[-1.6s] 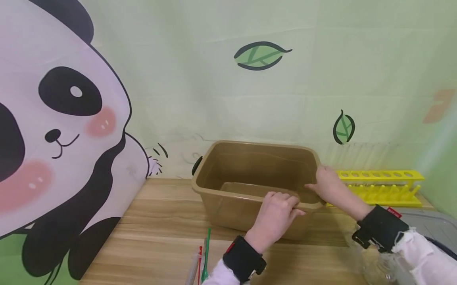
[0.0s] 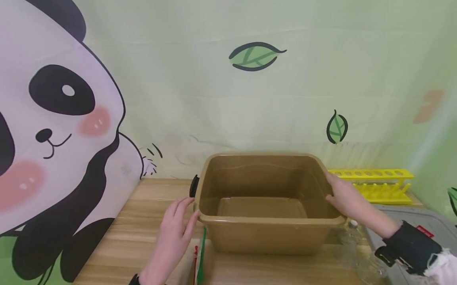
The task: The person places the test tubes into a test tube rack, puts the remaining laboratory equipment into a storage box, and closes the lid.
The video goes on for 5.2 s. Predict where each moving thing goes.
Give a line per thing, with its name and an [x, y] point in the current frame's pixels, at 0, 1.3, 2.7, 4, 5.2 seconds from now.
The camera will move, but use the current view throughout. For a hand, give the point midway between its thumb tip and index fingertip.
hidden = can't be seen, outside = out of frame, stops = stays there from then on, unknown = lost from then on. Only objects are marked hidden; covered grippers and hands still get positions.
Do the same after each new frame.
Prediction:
brown plastic storage box: [266, 203] [266, 204] [266, 204] [268, 220] [269, 220]
green plastic spatula: [202, 256] [201, 256] [185, 247] stops
red plastic spatula: [195, 265] [193, 253] [178, 256] stops
left hand: [198, 201] [194, 253] [187, 203] [197, 218] [199, 187]
right hand: [316, 179] [316, 180] [317, 181] [324, 188] [354, 248]

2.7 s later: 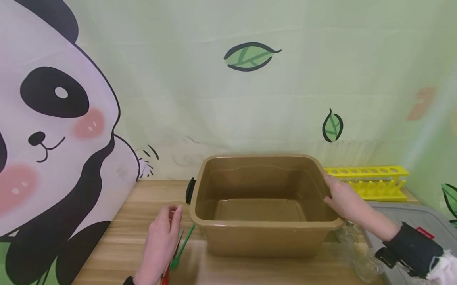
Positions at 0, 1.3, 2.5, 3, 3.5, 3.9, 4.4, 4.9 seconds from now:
brown plastic storage box: [264, 205] [266, 220] stops
clear wide-mouth glass bottle: [368, 264] [368, 264] [370, 264] [372, 258] [374, 252] [375, 212] [336, 185] [269, 187]
left hand: [184, 204] [194, 219] [195, 188] [199, 189] stops
right hand: [314, 180] [320, 186] [351, 245] unknown

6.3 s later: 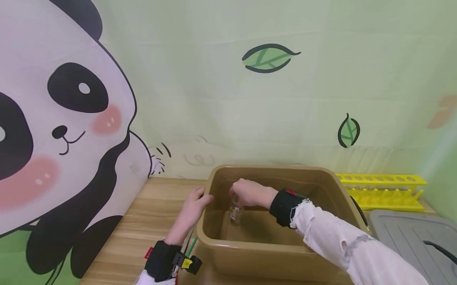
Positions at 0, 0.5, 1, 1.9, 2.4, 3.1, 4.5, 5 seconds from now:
right hand: [232, 197] [232, 196] [235, 197] [235, 195] [245, 170] [316, 154] unknown

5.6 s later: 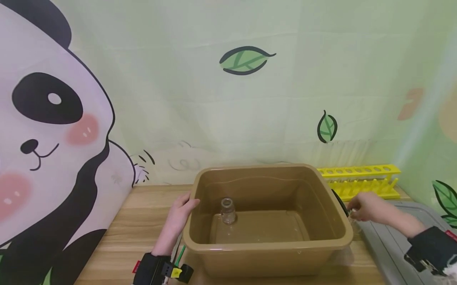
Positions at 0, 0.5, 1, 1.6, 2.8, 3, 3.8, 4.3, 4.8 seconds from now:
round glass alcohol lamp: [353, 219] [360, 201] [345, 175] [300, 175] [250, 203] [248, 204] [246, 214] stops
right hand: [336, 210] [347, 189] [333, 164] [292, 166] [243, 190] [242, 191] [239, 199] stops

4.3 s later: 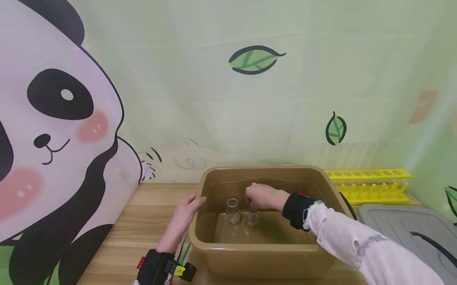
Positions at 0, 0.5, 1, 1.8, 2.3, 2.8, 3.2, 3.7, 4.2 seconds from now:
right hand: [246, 200] [245, 203] [245, 202] [245, 193] [248, 177] [262, 163] [283, 162] [317, 167] [352, 191]

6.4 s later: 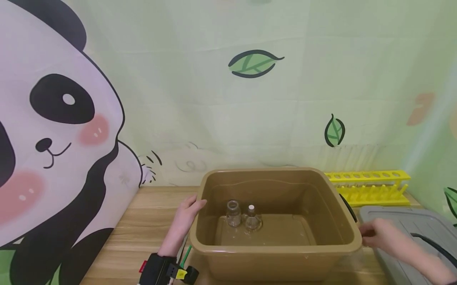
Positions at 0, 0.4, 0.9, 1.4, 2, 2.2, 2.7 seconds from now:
translucent plastic funnel: [353, 256] [369, 224] [368, 194] [331, 177] [290, 186] [282, 189] [274, 204]
right hand: [344, 231] [364, 209] [364, 178] [332, 164] [287, 171] [280, 176] [270, 190]

